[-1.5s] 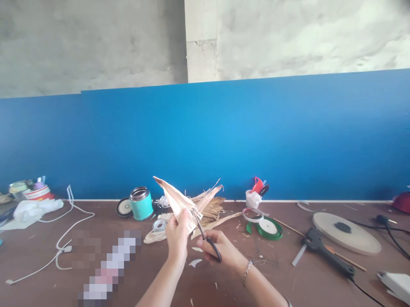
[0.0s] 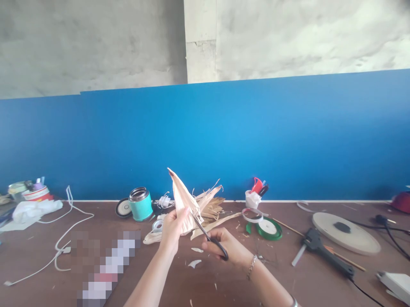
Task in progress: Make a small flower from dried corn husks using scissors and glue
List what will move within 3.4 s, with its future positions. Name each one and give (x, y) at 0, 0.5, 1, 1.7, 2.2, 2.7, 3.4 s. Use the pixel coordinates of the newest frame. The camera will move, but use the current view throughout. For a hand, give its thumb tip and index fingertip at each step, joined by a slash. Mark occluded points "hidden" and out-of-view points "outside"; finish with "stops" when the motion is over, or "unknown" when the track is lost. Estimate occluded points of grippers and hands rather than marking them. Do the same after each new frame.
left hand: (189, 207)/(189, 214) (191, 211)/(190, 216) (191, 211)/(189, 216) (186, 207)/(187, 211) (187, 207)/(187, 211) (186, 207)/(184, 218) (185, 209)/(181, 225)

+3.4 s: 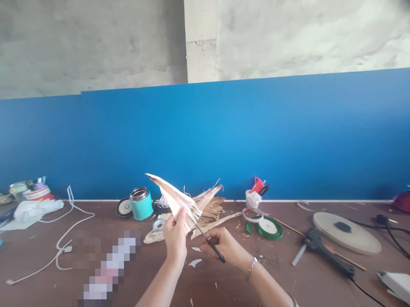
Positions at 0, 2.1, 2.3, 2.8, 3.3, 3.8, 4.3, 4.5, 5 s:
pointed dried corn husk: (176, 201) (180, 210) (174, 208) (187, 211) (186, 209) (178, 203) (189, 203) (193, 204) (195, 206)
black-handled scissors: (207, 240) (207, 242) (208, 241) (220, 222) (219, 221) (211, 240) stops
left hand: (185, 208)/(181, 225) (188, 214)/(191, 229) (183, 211)/(185, 219) (201, 219)/(201, 226) (201, 219)/(203, 223) (187, 209)/(185, 216) (195, 211)/(194, 221) stops
right hand: (199, 251)/(203, 250) (197, 248)/(200, 248) (202, 257)/(204, 248) (207, 226)/(213, 223) (207, 227)/(213, 225) (208, 254)/(204, 247) (205, 247)/(204, 247) (205, 247)/(206, 248) (205, 248)/(206, 250)

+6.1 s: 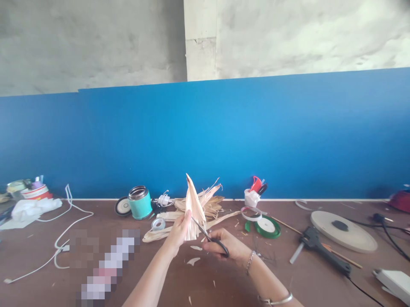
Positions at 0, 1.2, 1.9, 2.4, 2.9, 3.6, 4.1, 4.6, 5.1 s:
pointed dried corn husk: (194, 206) (178, 204) (191, 202) (172, 198) (181, 197) stops
black-handled scissors: (209, 238) (215, 230) (225, 217) (213, 230) (211, 231) (211, 231) (211, 232) (212, 234) (214, 235)
left hand: (192, 211)/(193, 219) (187, 209)/(185, 224) (206, 217)/(206, 219) (190, 207)/(188, 213) (196, 212)/(196, 212) (195, 211)/(195, 215) (194, 211)/(195, 214) (194, 213)/(195, 214) (194, 217)/(195, 217)
right hand: (203, 246)/(206, 252) (209, 232)/(210, 227) (211, 223)/(219, 215) (206, 238)/(207, 238) (204, 240)/(203, 242) (203, 236)/(204, 243) (203, 238)/(206, 244) (203, 244)/(207, 246) (205, 247)/(209, 247)

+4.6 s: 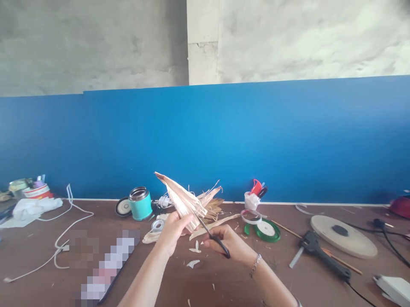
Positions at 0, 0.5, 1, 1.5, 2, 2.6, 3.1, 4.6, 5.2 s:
left hand: (194, 215)/(195, 216) (194, 218)/(195, 219) (193, 224)/(193, 224) (191, 214)/(191, 214) (194, 212)/(193, 214) stops
right hand: (202, 246)/(207, 248) (204, 249)/(208, 250) (208, 252)/(212, 252) (206, 256)/(208, 254) (207, 253)/(208, 254) (207, 250)/(209, 250) (207, 250)/(209, 249) (209, 246)/(209, 246) (208, 245)/(209, 245)

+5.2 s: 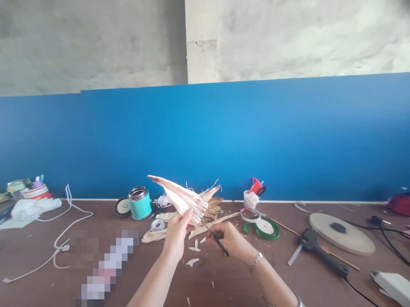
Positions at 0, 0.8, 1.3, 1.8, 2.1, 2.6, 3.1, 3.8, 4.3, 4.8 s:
pointed dried corn husk: (183, 199) (184, 204) (186, 205) (186, 206) (183, 202) (188, 206) (182, 200) (182, 197) (189, 200) (189, 199)
black-handled scissors: (216, 238) (214, 238) (214, 239) (213, 239) (212, 238) (219, 221) (212, 234) (204, 242) stops
left hand: (194, 209)/(196, 217) (198, 212)/(200, 221) (200, 213)/(202, 225) (199, 214)/(200, 227) (193, 211)/(194, 221) (203, 217)/(205, 219) (192, 215)/(190, 209) (188, 214)/(184, 208) (192, 221)/(191, 214) (192, 221)/(190, 218)
right hand: (207, 243)/(208, 243) (205, 240)/(205, 243) (203, 240)/(206, 243) (204, 239)/(206, 244) (206, 247)/(207, 245) (206, 226)/(211, 221) (205, 244)/(206, 238) (195, 255)/(197, 248) (193, 248)/(197, 243) (195, 247)/(198, 243)

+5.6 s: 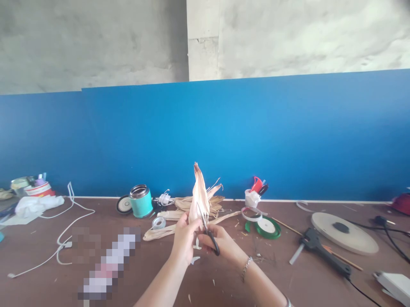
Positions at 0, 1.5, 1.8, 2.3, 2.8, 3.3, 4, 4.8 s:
pointed dried corn husk: (199, 196) (196, 194) (196, 194) (196, 195) (196, 195) (196, 196) (187, 197) (183, 195)
black-handled scissors: (208, 231) (207, 232) (207, 232) (208, 232) (208, 232) (209, 232) (215, 223) (219, 228)
left hand: (203, 220)/(200, 212) (200, 218)/(196, 210) (199, 219)/(195, 209) (200, 217)/(195, 209) (198, 218)/(194, 208) (198, 218)/(194, 208) (196, 215)/(192, 210) (195, 211)/(192, 210)
right hand: (197, 238)/(200, 238) (197, 238)/(201, 241) (198, 238)/(202, 242) (199, 238)/(203, 243) (200, 238)/(203, 241) (200, 237)/(205, 243) (205, 233)/(209, 229) (210, 231)/(211, 223)

